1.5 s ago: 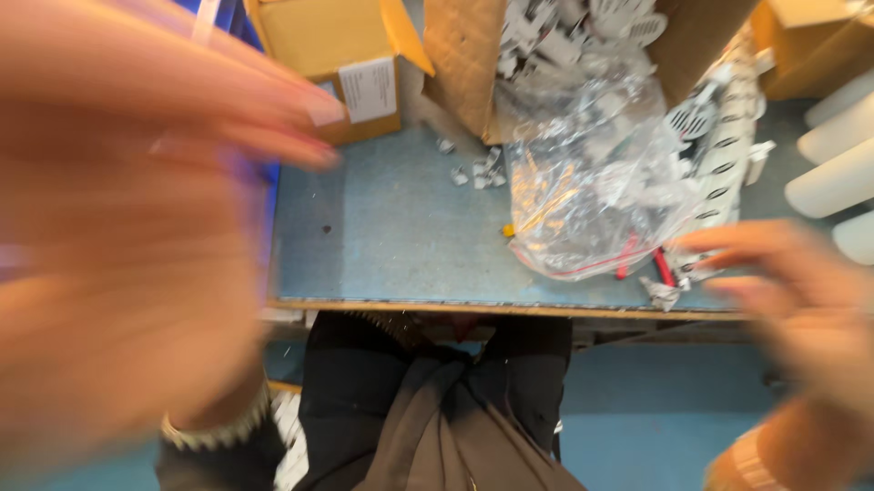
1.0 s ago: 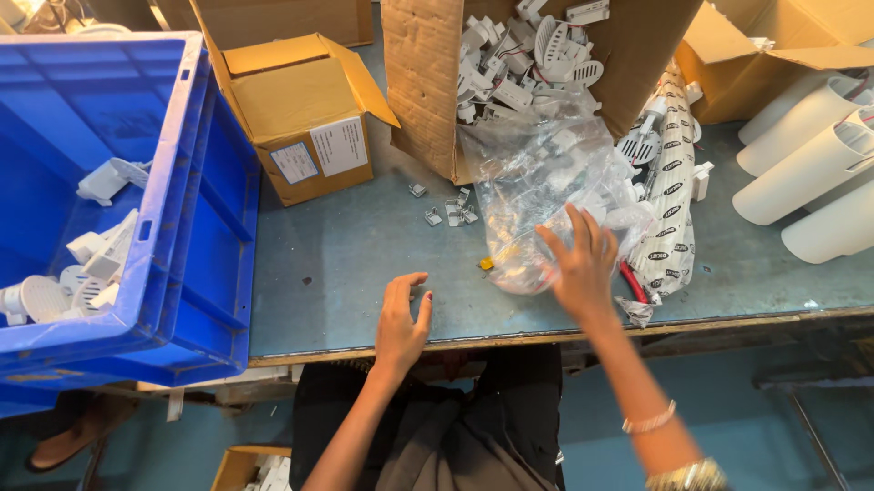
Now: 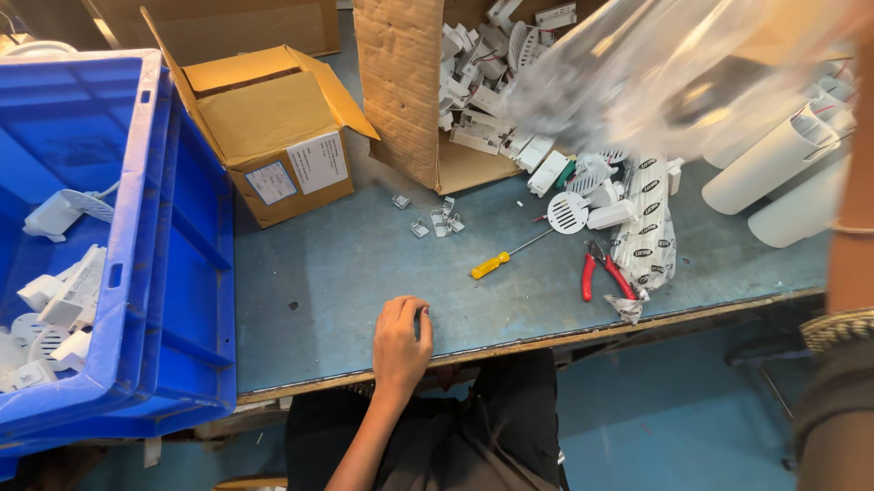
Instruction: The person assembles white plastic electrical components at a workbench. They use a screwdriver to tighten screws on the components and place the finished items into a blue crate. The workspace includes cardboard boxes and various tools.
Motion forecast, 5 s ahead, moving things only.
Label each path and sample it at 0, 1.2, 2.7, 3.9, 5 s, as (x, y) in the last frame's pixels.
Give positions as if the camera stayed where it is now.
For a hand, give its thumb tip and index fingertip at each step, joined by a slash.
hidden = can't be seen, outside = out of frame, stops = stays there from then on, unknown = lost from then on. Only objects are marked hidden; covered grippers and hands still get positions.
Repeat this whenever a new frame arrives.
clear plastic bag: (642, 75) (712, 99) stops
white fixture with slotted disc: (571, 213) (571, 213) (362, 286) (348, 282) (342, 290)
left hand: (425, 311)/(424, 307) (427, 313)/(426, 308) (349, 302)/(339, 279) (370, 294)/(347, 272) (407, 286)/(407, 278)
right hand: (713, 36)/(713, 28) (619, 173)/(612, 147) (427, 282)/(419, 259) (429, 283)/(435, 262) (425, 280)/(429, 266)

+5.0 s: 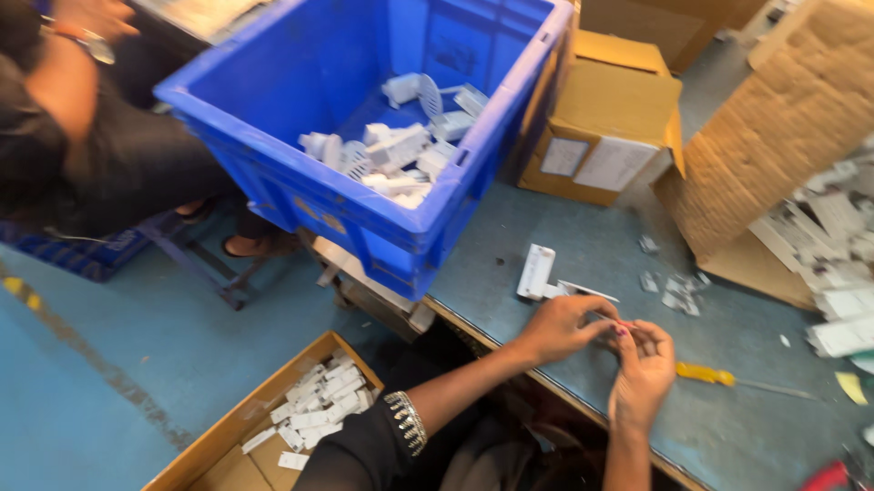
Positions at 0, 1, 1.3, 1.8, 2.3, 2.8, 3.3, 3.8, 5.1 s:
white fixture with slotted disc: (553, 282) (553, 278) (552, 279) (556, 282) (560, 284) (566, 288) (567, 288) (565, 285) (575, 282)
right hand: (625, 333)/(638, 325) (619, 328)/(620, 323) (620, 330)/(620, 326) (619, 332)/(622, 328) (624, 328)/(625, 327) (629, 328)/(628, 328) (628, 329)/(628, 329) (623, 333)/(618, 338) (635, 327)/(631, 334)

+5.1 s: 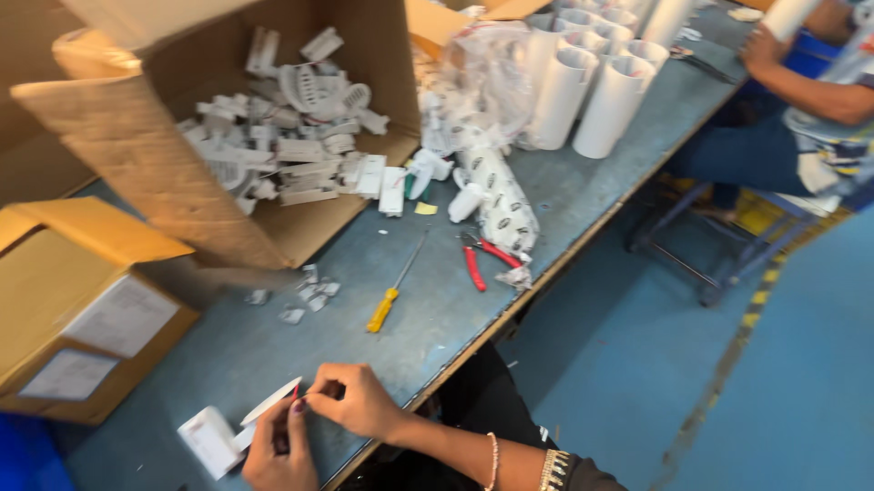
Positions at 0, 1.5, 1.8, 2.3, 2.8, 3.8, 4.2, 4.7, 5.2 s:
white rectangular driver module: (392, 191) (367, 359) (361, 388) (345, 392) stops
yellow-handled screwdriver: (395, 289) (395, 289) (395, 289) (388, 288) (433, 264) (391, 339) (387, 341) (362, 364) (388, 350)
left hand: (298, 402)/(293, 395) (291, 416)/(292, 413) (295, 417)/(297, 414) (310, 420)/(310, 416) (315, 419)/(310, 416) stops
right hand: (308, 396)/(316, 399) (396, 323)/(386, 334) (381, 340)/(372, 341) (377, 314)/(361, 305) (433, 258)/(421, 259) (387, 296)/(402, 344) (376, 302)/(399, 347) (327, 357)/(365, 372) (377, 327)/(401, 354)

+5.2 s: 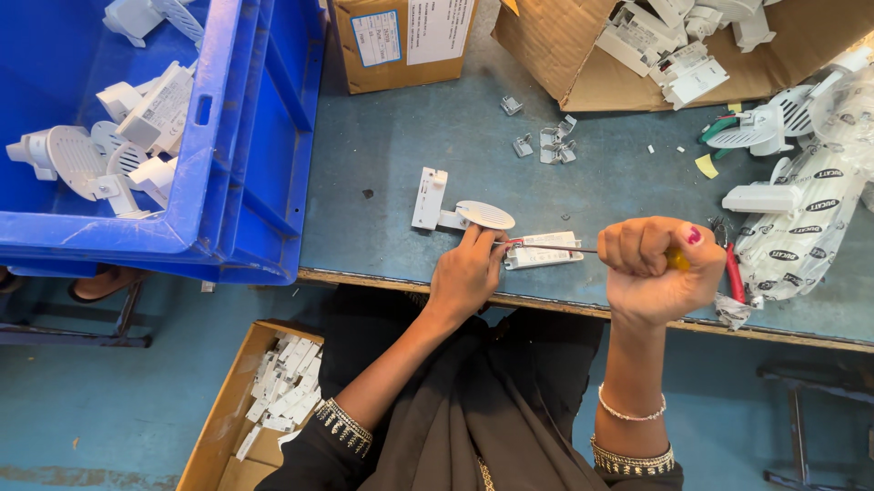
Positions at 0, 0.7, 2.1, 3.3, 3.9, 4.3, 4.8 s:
yellow-handled screwdriver: (608, 252) (602, 244) (612, 242) (586, 218) stops
right hand: (694, 234)/(664, 274) (674, 220)/(660, 258) (704, 220)/(672, 259) (644, 164)/(630, 212) stops

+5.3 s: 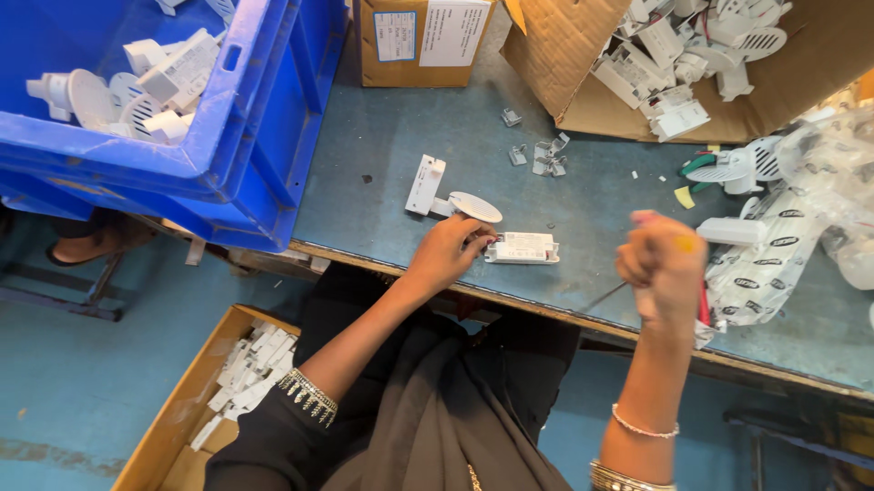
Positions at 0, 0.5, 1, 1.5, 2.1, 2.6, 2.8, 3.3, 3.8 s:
yellow-handled screwdriver: (642, 273) (555, 260) (580, 215) (593, 211) stops
small grey terminal cover: hidden hidden hidden (555, 170) (526, 219) (523, 222) (528, 214) (502, 233) (524, 215)
left hand: (489, 240)/(489, 233) (483, 244)/(477, 236) (479, 241)/(472, 232) (477, 244)/(471, 233) (478, 244)/(473, 233) (479, 243)/(478, 222) (478, 242)/(478, 221) (474, 227)/(478, 216) (473, 222)/(474, 217)
right hand: (644, 223)/(637, 236) (532, 247)/(533, 241) (518, 223)/(542, 224) (551, 179)/(559, 155) (530, 216)/(525, 210) (517, 232)/(516, 211) (521, 230)/(522, 211) (500, 245)/(505, 223) (520, 231)/(524, 210)

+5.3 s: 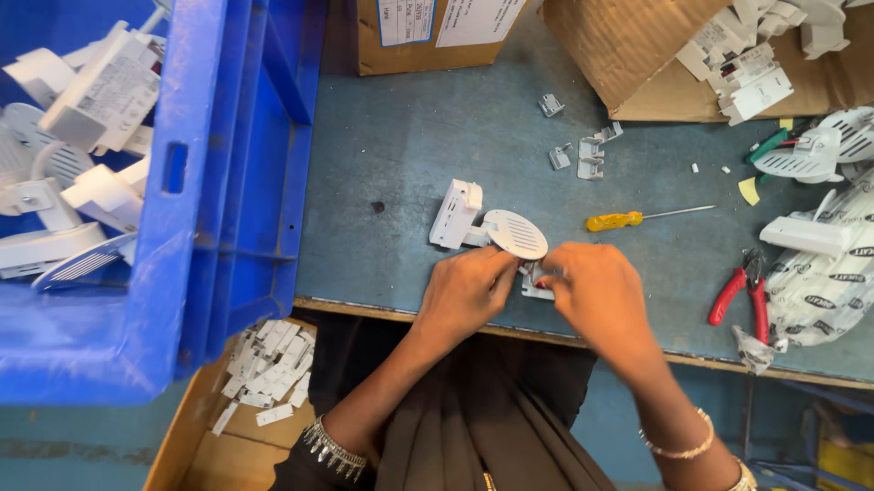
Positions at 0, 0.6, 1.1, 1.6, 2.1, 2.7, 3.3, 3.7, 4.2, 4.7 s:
white fixture with slotted disc: (482, 228) (487, 252) (486, 247) (488, 252) (470, 233) outside hidden hidden hidden hidden
white rectangular driver module: (541, 281) (550, 320) (545, 317) (550, 317) (572, 299) hidden hidden hidden hidden hidden
white fixture with slotted disc: (803, 157) (803, 157) (803, 157) (803, 157) (803, 157) (803, 157) (803, 157) (803, 157) (806, 159) (669, 206)
left hand: (513, 266)/(512, 262) (527, 318)/(533, 286) (524, 311)/(528, 289) (539, 314)/(532, 291) (537, 305)/(532, 295) unknown
right hand: (541, 281)/(548, 269) (537, 329)/(551, 305) (536, 321)/(550, 300) (534, 325)/(555, 298) (652, 282)/(624, 280) (627, 278)/(602, 282) (638, 285)/(611, 294) (689, 255)/(673, 258) (805, 163)/(799, 160) (844, 199)/(833, 193)

